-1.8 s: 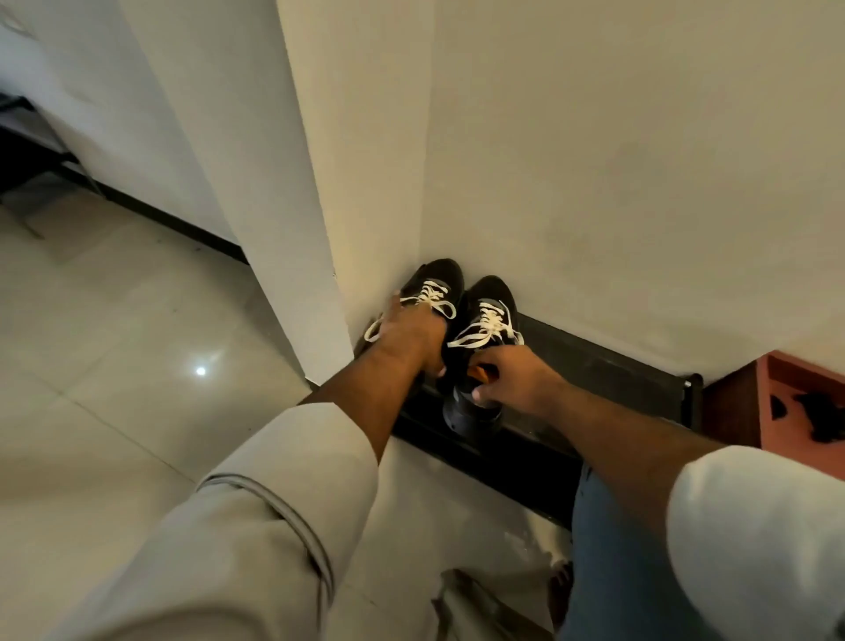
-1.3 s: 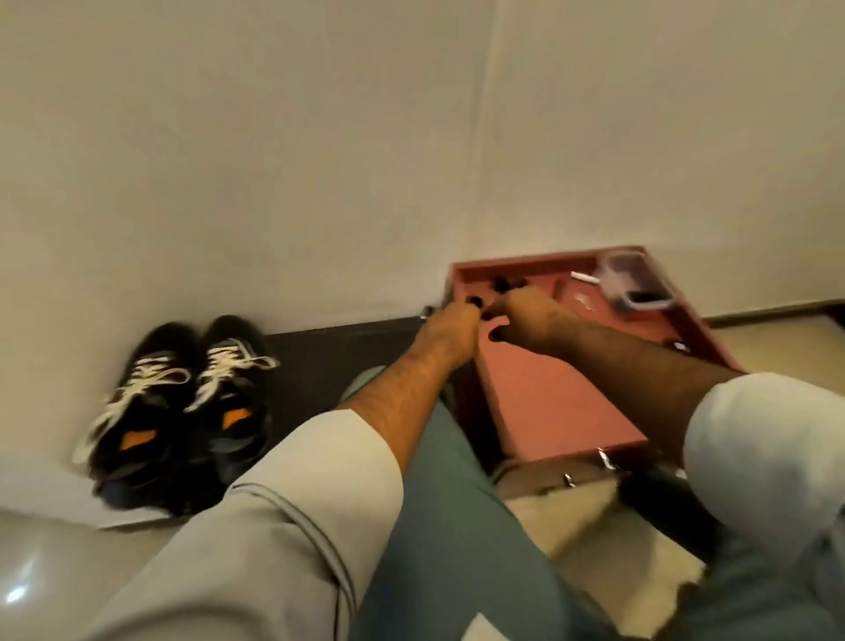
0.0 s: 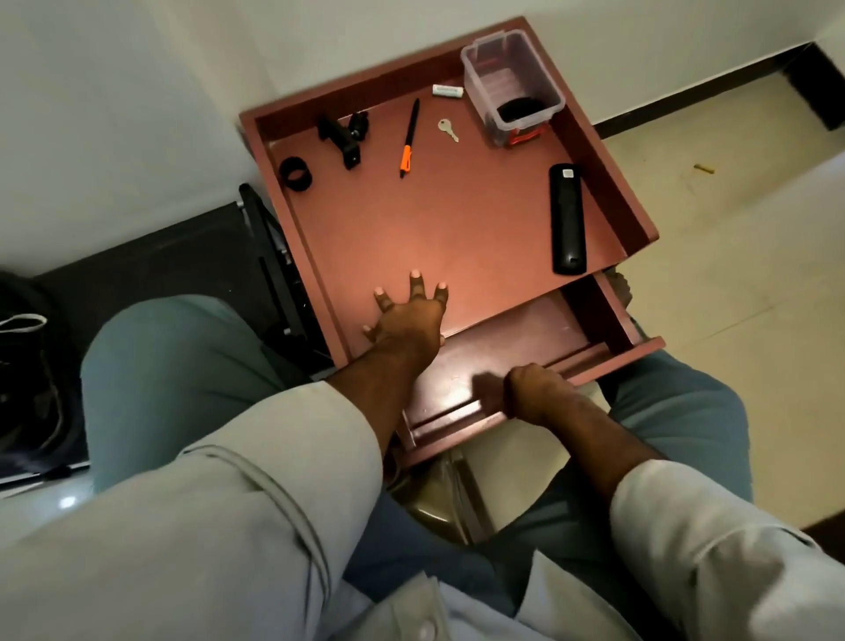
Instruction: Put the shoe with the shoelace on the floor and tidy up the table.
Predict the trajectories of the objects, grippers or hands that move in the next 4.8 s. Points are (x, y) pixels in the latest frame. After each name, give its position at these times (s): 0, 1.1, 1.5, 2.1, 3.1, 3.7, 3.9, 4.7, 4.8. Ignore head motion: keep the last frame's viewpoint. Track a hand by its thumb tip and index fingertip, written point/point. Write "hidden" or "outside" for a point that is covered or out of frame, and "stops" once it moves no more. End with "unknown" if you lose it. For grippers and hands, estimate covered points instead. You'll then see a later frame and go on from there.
black remote control: (568, 219) (558, 246) (528, 346) stops
black phone holder clamp: (343, 136) (343, 136) (343, 136) (343, 136) (348, 146) (479, 381) (461, 373) stops
black rolled strap ring: (294, 173) (294, 173) (294, 173) (294, 173) (296, 149) hidden hidden hidden hidden
left hand: (437, 337)/(443, 284) (492, 300)/(469, 263) (491, 302)/(467, 263) (489, 296)/(469, 259) (300, 160)/(297, 133) (439, 387)/(434, 380) (426, 384)/(427, 378) (437, 380)/(440, 371) (466, 368)/(462, 363)
right hand: (508, 399)/(510, 395) (569, 275)/(568, 239) (541, 341)/(516, 321) (513, 334)/(516, 335) (365, 165)/(357, 156) (504, 387)/(487, 376) (482, 384)/(473, 364) (471, 369)/(470, 367) (475, 359)/(471, 360)

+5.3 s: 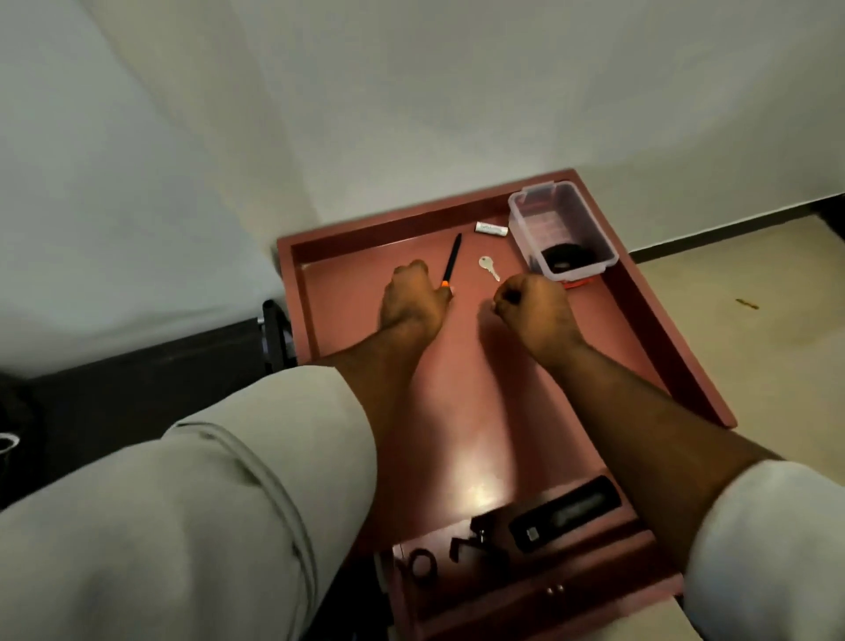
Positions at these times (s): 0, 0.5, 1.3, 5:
black and orange pen: (449, 268) (455, 284) (441, 313) (504, 519)
silver key: (488, 267) (474, 278) (477, 311) (577, 502)
small white battery: (491, 229) (491, 229) (491, 229) (599, 478)
left hand: (453, 284)/(429, 280) (450, 305)/(443, 307) (442, 335)/(433, 333) (491, 381)/(462, 284)
right hand: (497, 299)/(496, 298) (487, 282)/(485, 276) (476, 305)/(467, 293) (608, 479)/(613, 459)

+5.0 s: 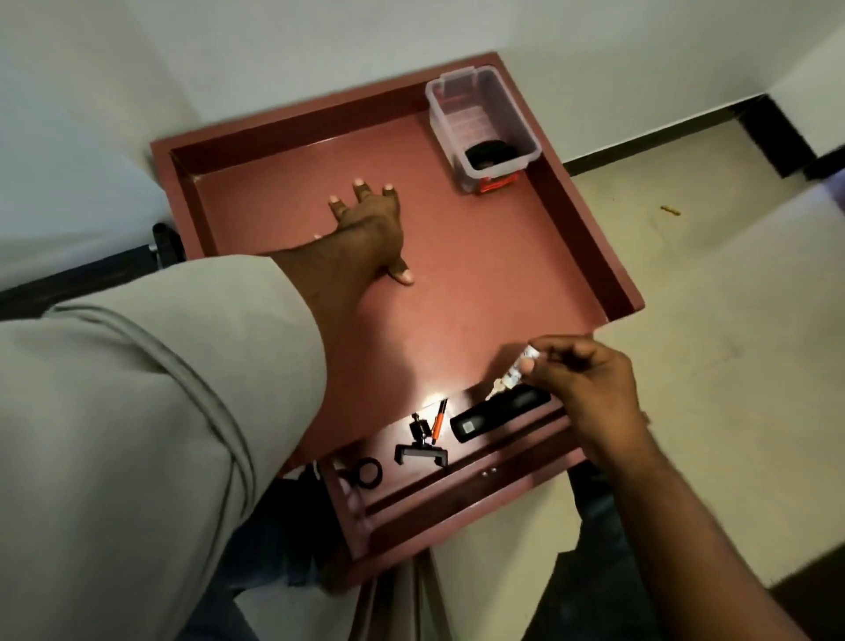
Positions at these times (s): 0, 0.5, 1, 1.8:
red-brown drawer: (462, 463) (462, 463) (462, 463) (437, 416)
small white battery: (520, 366) (461, 406) (473, 413) hidden
left hand: (416, 286)/(381, 188) (439, 376)/(403, 279) (439, 378)/(402, 282) (365, 438)/(347, 392)
right hand: (525, 362)/(529, 344) (477, 397)/(473, 395) (499, 403)/(488, 397) (454, 412)/(394, 356)

